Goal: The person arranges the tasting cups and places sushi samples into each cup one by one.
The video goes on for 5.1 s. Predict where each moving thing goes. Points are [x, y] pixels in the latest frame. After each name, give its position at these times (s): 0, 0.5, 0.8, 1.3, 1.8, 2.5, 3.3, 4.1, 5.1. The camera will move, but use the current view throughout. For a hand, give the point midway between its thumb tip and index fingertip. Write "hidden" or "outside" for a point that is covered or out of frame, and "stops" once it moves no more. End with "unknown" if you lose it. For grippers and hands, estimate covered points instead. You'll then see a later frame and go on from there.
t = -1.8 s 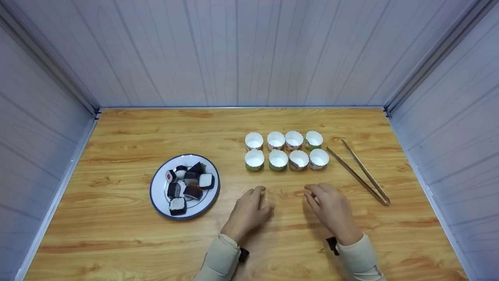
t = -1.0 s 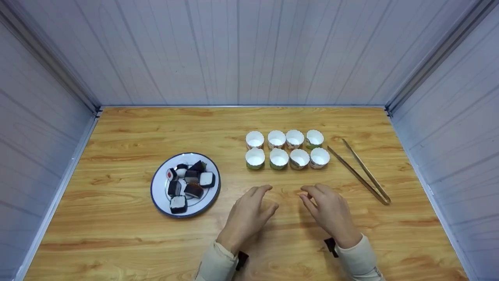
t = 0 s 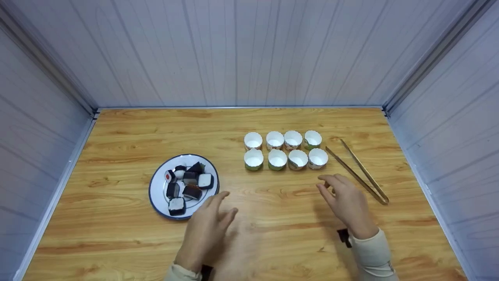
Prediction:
metal tongs: [359, 172] [359, 172] [359, 172] [359, 171] [359, 171] [364, 164] [319, 164] [269, 180] [238, 187]
left hand: [230, 198] [174, 198] [155, 205] [147, 208] [152, 203] stops
right hand: [315, 181] [338, 170] [352, 169] [357, 175] [356, 176] [362, 164] [320, 168] [271, 183] [242, 188]

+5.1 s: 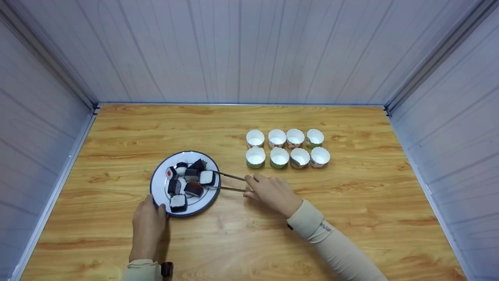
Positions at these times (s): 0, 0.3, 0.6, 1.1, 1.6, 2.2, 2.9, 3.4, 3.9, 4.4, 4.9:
metal tongs: [241, 185] [241, 185] [244, 184] [269, 164] [285, 154] [285, 155] [285, 156] [284, 158] [264, 176] [242, 195] [230, 200]
square sushi with white top: [207, 178] [208, 179] [209, 176] [234, 149] [256, 135] [257, 137] stops
right hand: [244, 186] [245, 187] [247, 185] [269, 166] [282, 151] [282, 156] [283, 156] [281, 159] [262, 176] [244, 196] [233, 203]

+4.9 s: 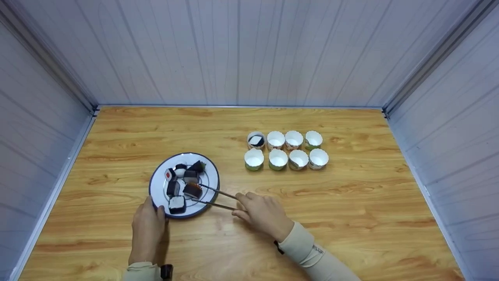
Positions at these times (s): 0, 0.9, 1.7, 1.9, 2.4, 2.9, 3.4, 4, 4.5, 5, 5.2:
metal tongs: [228, 201] [229, 201] [255, 184] [270, 173] [296, 157] [302, 158] [302, 158] [295, 159] [271, 173] [237, 187] [231, 189]
sushi with orange topping: [193, 190] [193, 190] [219, 167] [234, 154] [267, 136] [276, 137] [277, 142] stops
right hand: [232, 204] [233, 203] [257, 186] [269, 176] [295, 163] [302, 162] [303, 163] [293, 164] [268, 173] [238, 188] [231, 190]

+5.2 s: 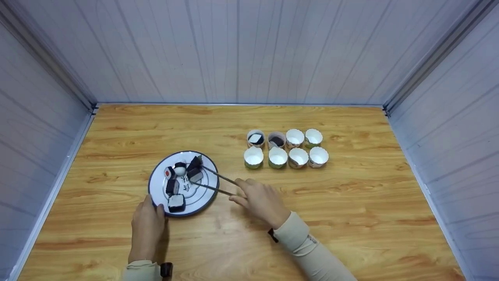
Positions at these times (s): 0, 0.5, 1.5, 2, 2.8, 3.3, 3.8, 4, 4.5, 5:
metal tongs: [230, 187] [225, 186] [245, 177] [282, 158] [318, 154] [316, 156] [316, 156] [315, 155] [292, 165] [257, 177]
seaweed-wrapped rice sushi: [195, 176] [194, 175] [212, 161] [253, 140] [296, 134] [295, 138] stops
right hand: [230, 188] [225, 188] [243, 177] [279, 162] [317, 156] [314, 158] [314, 159] [312, 158] [289, 167] [254, 176]

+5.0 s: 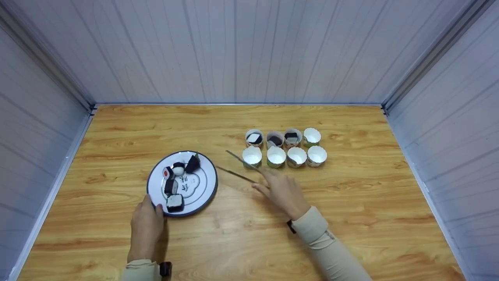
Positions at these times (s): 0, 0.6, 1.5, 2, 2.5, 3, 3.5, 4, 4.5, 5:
metal tongs: [256, 176] [223, 179] [220, 177] [222, 178] [249, 170] [289, 157] [331, 155] [337, 156] [337, 157] [325, 159]
cone-shaped sushi roll: [193, 164] [193, 164] [191, 162] [193, 162] [217, 148] [260, 132] [308, 126] [315, 131] [313, 136] [313, 136]
right hand: [252, 175] [226, 181] [222, 182] [225, 182] [249, 172] [289, 161] [329, 162] [333, 161] [334, 160] [321, 161]

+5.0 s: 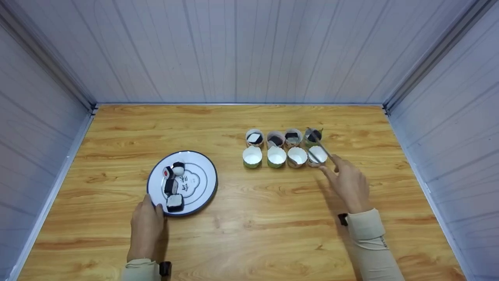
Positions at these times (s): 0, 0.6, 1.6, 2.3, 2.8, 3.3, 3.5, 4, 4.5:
metal tongs: [326, 159] [274, 172] [216, 208] [214, 208] [230, 199] [270, 176] [283, 172] stops
square sushi with white top: [175, 202] [175, 202] [175, 202] [178, 202] [195, 187] [237, 156] [251, 150] [253, 152] [253, 156]
right hand: [322, 161] [270, 172] [218, 211] [215, 212] [231, 201] [267, 178] [278, 172] stops

